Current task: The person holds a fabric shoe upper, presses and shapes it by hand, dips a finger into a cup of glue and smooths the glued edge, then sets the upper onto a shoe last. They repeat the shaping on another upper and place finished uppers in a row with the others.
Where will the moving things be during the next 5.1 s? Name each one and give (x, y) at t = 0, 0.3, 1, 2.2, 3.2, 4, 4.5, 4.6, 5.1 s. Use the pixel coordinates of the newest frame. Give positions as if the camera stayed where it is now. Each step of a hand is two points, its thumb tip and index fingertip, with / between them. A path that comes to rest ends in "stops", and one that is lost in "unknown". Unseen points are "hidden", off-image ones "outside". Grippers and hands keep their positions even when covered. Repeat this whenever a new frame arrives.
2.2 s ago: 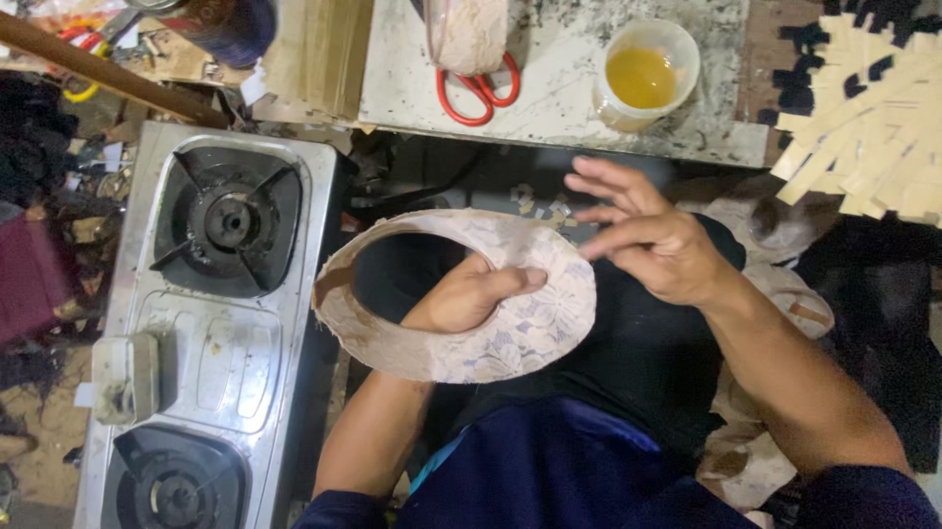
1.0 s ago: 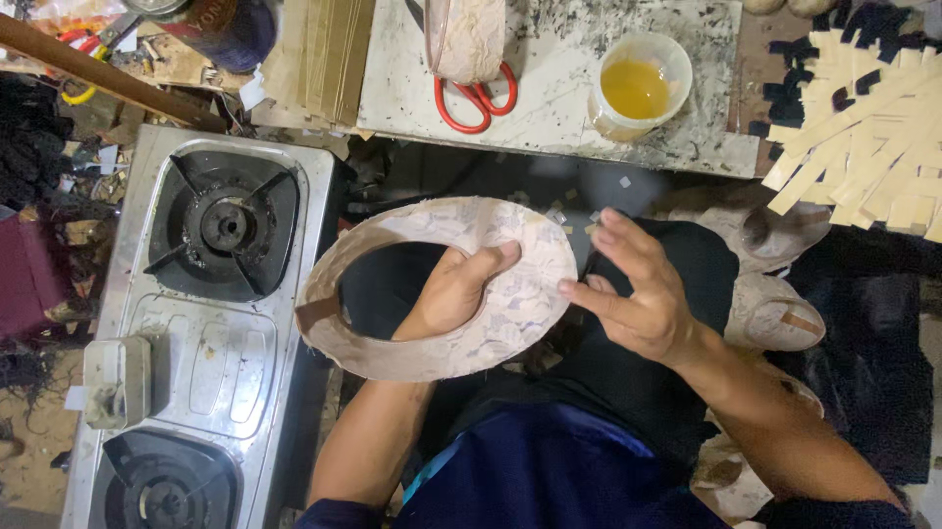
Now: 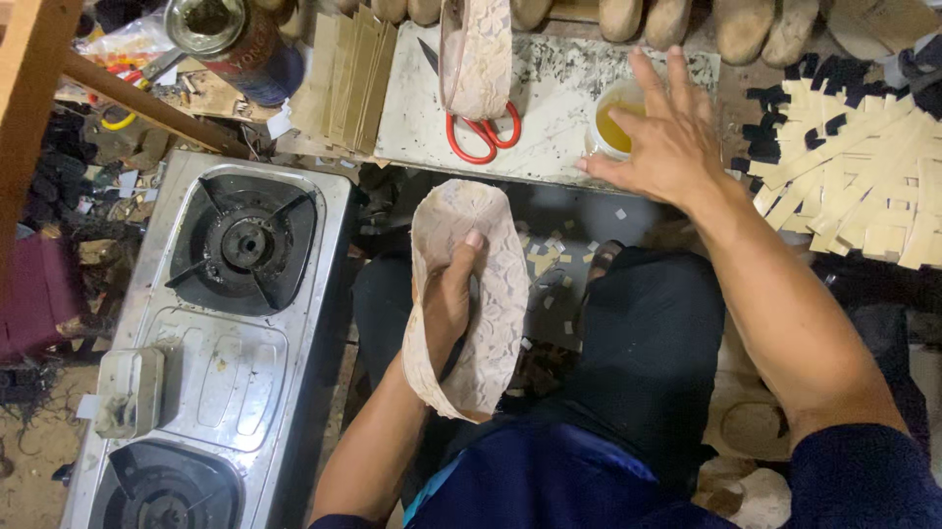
beige lace fabric shoe upper: (474, 298) (471, 296) (503, 324) (495, 315) (503, 303) (510, 312) (503, 283) (509, 279) (498, 257)
left hand: (472, 238)/(486, 221) (477, 242)/(489, 257) (521, 278)/(539, 226) (510, 273)/(516, 207) (520, 263)/(529, 252) (527, 271)/(538, 239) (511, 238)/(521, 223) (516, 236)/(528, 224) (531, 259)/(528, 280)
right hand: (584, 170)/(610, 114) (615, 159)/(643, 159) (593, 248)/(564, 233) (594, 264)/(569, 262) (601, 178)/(627, 139) (582, 268)/(554, 254) (578, 284)/(560, 268) (562, 299)/(564, 248) (596, 238)/(600, 195)

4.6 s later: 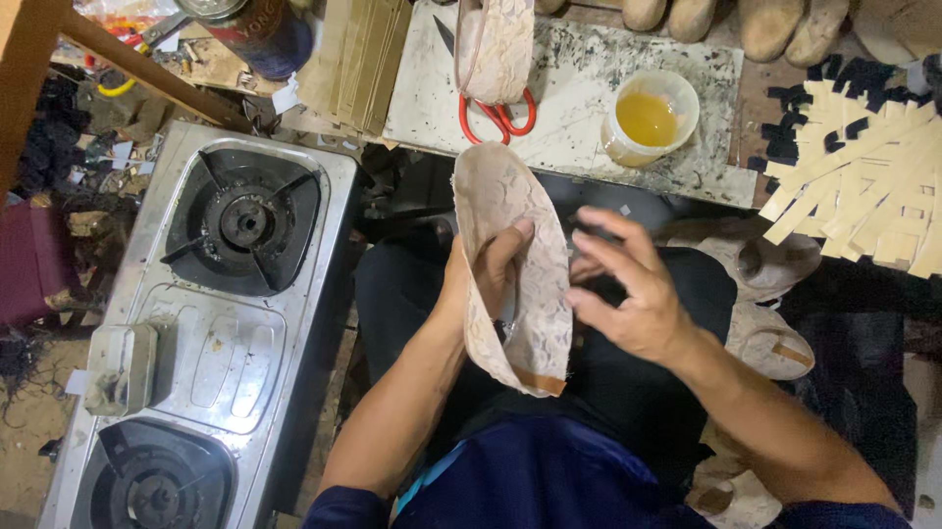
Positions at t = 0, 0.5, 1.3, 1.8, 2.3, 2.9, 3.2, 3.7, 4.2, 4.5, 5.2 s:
beige lace fabric shoe upper: (517, 270) (504, 248) (507, 249) (502, 250) (496, 232) (511, 231) (494, 225) (519, 207) (536, 191) (522, 185) (544, 198)
left hand: (526, 227)/(538, 216) (538, 252)/(533, 272) (535, 239)/(547, 245) (531, 241)/(542, 256) (536, 258)/(553, 261) (530, 255)/(546, 267) (521, 251)/(537, 260) (533, 231)/(547, 236) (554, 220)/(575, 220) (547, 212)/(566, 209) (550, 234)/(571, 235)
right hand: (569, 294)/(576, 241) (606, 233)/(613, 189) (604, 258)/(597, 233) (594, 284)/(562, 273) (580, 277)/(584, 233) (584, 286)/(555, 278) (594, 252)/(584, 240) (639, 160)/(654, 149) (593, 258)/(565, 224) (592, 268)/(567, 250) (597, 266)/(570, 275)

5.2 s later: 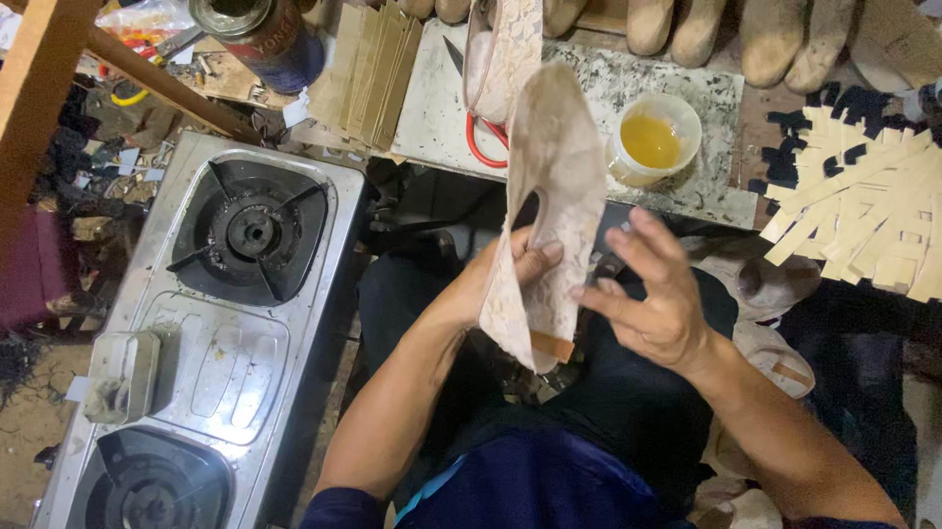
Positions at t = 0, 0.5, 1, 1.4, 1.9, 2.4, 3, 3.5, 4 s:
beige lace fabric shoe upper: (549, 215) (534, 219) (554, 236) (446, 214) (579, 248) (881, 448) outside (689, 505) (772, 517)
left hand: (554, 251)/(574, 252) (550, 242)/(570, 236) (562, 284)/(583, 282) (515, 229)/(530, 221) (525, 238)/(528, 224) (486, 179)/(488, 132) (485, 183)/(486, 135) (495, 195)/(501, 141) (534, 210)/(533, 165)
right hand: (600, 283)/(574, 291) (585, 314)/(564, 320) (608, 268)/(581, 270) (557, 343)/(604, 266) (637, 326)/(710, 278) (905, 505)/outside outside (764, 492)/(806, 507) (772, 367)/(751, 324)

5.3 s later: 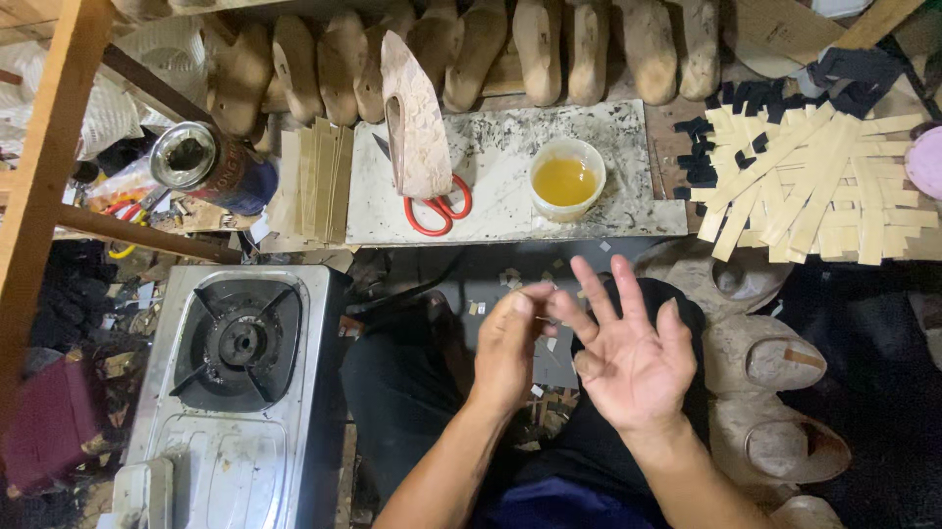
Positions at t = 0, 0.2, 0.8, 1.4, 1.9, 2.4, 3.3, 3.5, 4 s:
left hand: (525, 302)/(554, 297) (566, 341)/(598, 323) (478, 288)/(501, 306) (602, 334)/(620, 315) (453, 255)/(468, 287) (566, 407)/(580, 307) (437, 227)/(410, 195) (419, 190)/(426, 187) (417, 176)/(417, 164)
right hand: (676, 300)/(612, 255) (663, 298)/(593, 265) (661, 285)/(596, 259) (711, 365)/(666, 261) (624, 344)/(605, 305) (558, 337)/(571, 273) (627, 306)/(624, 265) (603, 330)/(590, 301) (602, 333)/(593, 308)

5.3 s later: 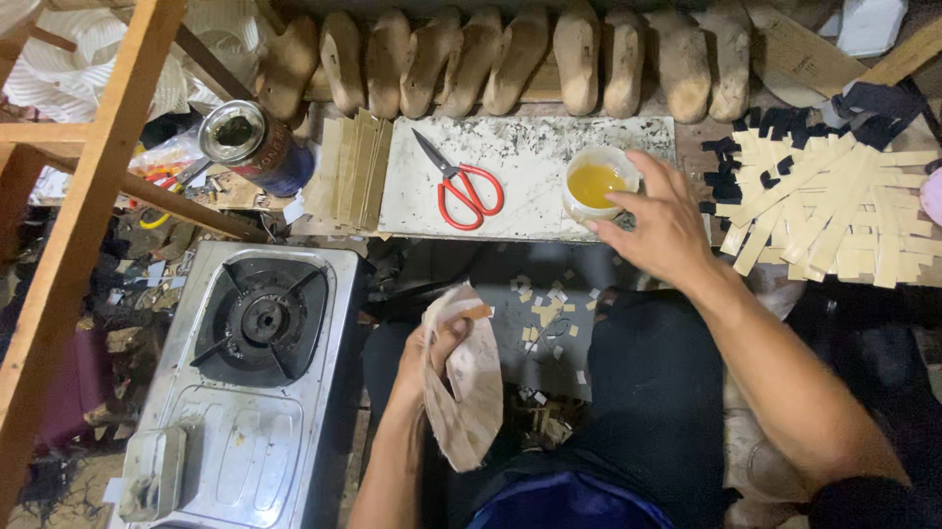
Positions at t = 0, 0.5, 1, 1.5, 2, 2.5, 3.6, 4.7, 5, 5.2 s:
beige lace fabric shoe upper: (462, 375) (439, 335) (489, 294) (511, 334) (504, 333) (410, 389) (511, 373) (521, 381) (522, 373) (503, 369)
left hand: (462, 325)/(468, 315) (467, 321)/(472, 315) (510, 290)/(521, 275) (510, 305)/(534, 277) (506, 302)/(521, 279) (462, 313)/(484, 304) (518, 295)/(535, 289) (518, 297)/(532, 280) (517, 296)/(532, 279) (494, 285)/(508, 270)
right hand: (593, 231)/(609, 196) (598, 221)/(620, 215) (565, 324)/(545, 290) (579, 302)/(548, 294) (574, 295)/(545, 295) (580, 220)/(596, 178) (578, 304)/(548, 280) (584, 310)/(549, 299) (582, 313)/(547, 297) (589, 294)/(563, 288)

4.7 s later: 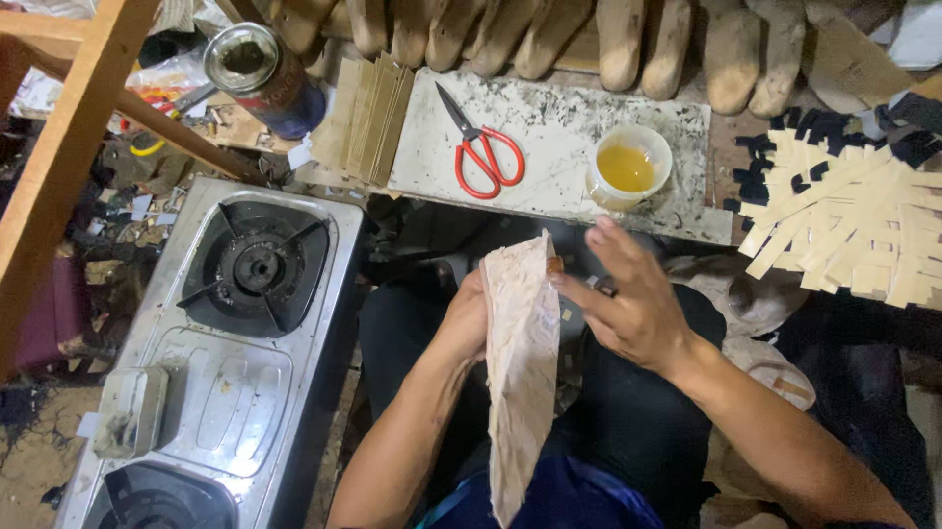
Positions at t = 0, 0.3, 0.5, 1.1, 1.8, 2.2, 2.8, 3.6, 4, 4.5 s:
beige lace fabric shoe upper: (521, 360) (524, 353) (505, 346) (469, 360) (512, 350) (512, 336) (486, 328) (499, 335) (507, 343) (509, 337)
left hand: (525, 275)/(541, 260) (525, 274)/(541, 259) (502, 261)/(518, 247) (473, 255)/(489, 237) (510, 261)/(526, 244) (499, 254)/(517, 240) (487, 253)/(508, 256) (509, 256)/(523, 236) (521, 253)/(534, 228) (511, 257)/(529, 239)
right hand: (591, 296)/(559, 281) (588, 299)/(557, 279) (598, 281)/(573, 272) (602, 212)/(621, 183) (573, 283)/(546, 265) (580, 289)/(551, 277) (583, 205)/(595, 174) (570, 295)/(552, 263) (571, 277)/(552, 252) (578, 284)/(558, 263)

